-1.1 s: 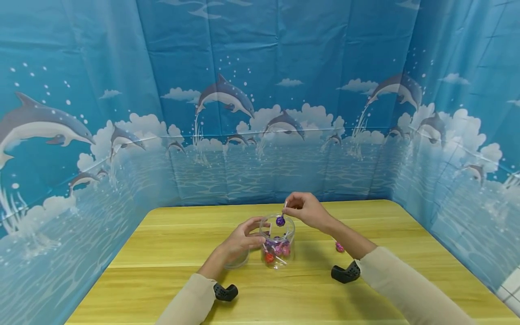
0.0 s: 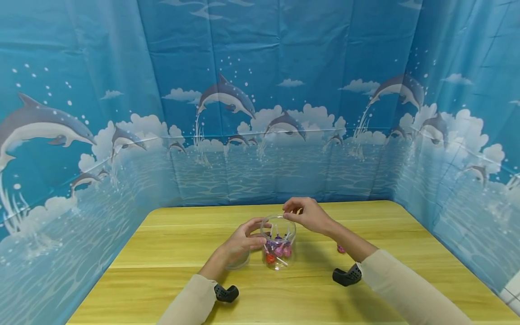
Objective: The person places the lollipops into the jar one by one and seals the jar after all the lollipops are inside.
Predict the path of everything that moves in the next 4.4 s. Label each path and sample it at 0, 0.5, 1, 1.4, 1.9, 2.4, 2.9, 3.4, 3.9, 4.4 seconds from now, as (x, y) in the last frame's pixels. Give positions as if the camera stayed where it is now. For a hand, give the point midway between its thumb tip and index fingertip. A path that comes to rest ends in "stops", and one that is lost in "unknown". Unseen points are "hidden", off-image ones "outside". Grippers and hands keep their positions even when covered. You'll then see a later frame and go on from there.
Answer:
pink lollipop: (340, 249) (340, 249) (340, 249) (340, 249) (341, 248) (342, 248) (335, 238) (319, 225) (302, 213) (282, 222)
right hand: (290, 214) (308, 211) (328, 216) (338, 228) (340, 240) (344, 237) (343, 228) (334, 215) (319, 203) (298, 210)

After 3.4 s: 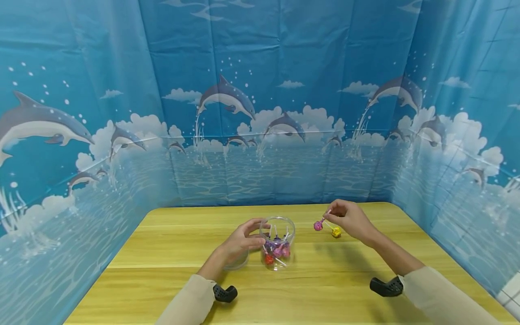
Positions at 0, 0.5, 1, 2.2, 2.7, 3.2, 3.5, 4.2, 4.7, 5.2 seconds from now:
pink lollipop: (318, 226) (301, 214) (282, 223) (276, 236) (284, 260) stops
right hand: (333, 216) (319, 204) (298, 211) (286, 224) (285, 223) (295, 219) (304, 216) (327, 212) (331, 218) (330, 221)

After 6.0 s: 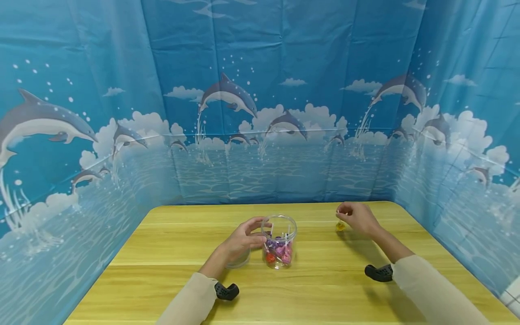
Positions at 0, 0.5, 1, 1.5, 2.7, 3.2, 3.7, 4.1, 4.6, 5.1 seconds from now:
yellow lollipop: (340, 226) (331, 222) (318, 218) (303, 211) (273, 229) (277, 237) (280, 245) stops
left hand: (276, 228) (276, 228) (276, 227) (275, 227) (274, 227) (274, 227) (274, 227) (264, 224) (237, 232) (236, 248)
right hand: (344, 214) (343, 207) (333, 205) (321, 197) (285, 214) (284, 212) (289, 214) (289, 224) (285, 230) (287, 231)

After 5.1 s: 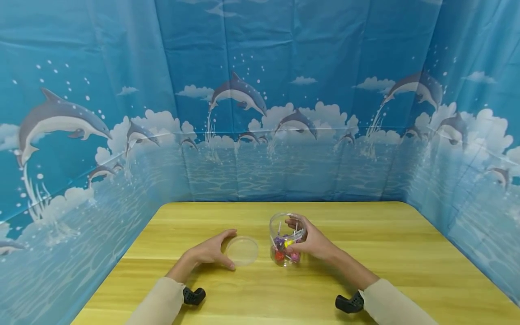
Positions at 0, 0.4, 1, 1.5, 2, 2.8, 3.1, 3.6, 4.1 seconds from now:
clear plastic jar lid: (242, 251) (242, 250) (239, 241) (246, 231) (252, 227) (261, 212) (270, 210) (284, 215) (287, 224)
left hand: (245, 246) (245, 247) (243, 237) (250, 227) (255, 223) (269, 205) (279, 203) (292, 212) (297, 218)

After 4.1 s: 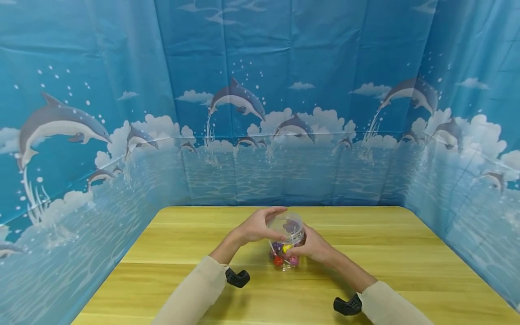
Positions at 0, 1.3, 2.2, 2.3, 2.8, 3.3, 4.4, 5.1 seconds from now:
left hand: (295, 221) (302, 233) (290, 224) stops

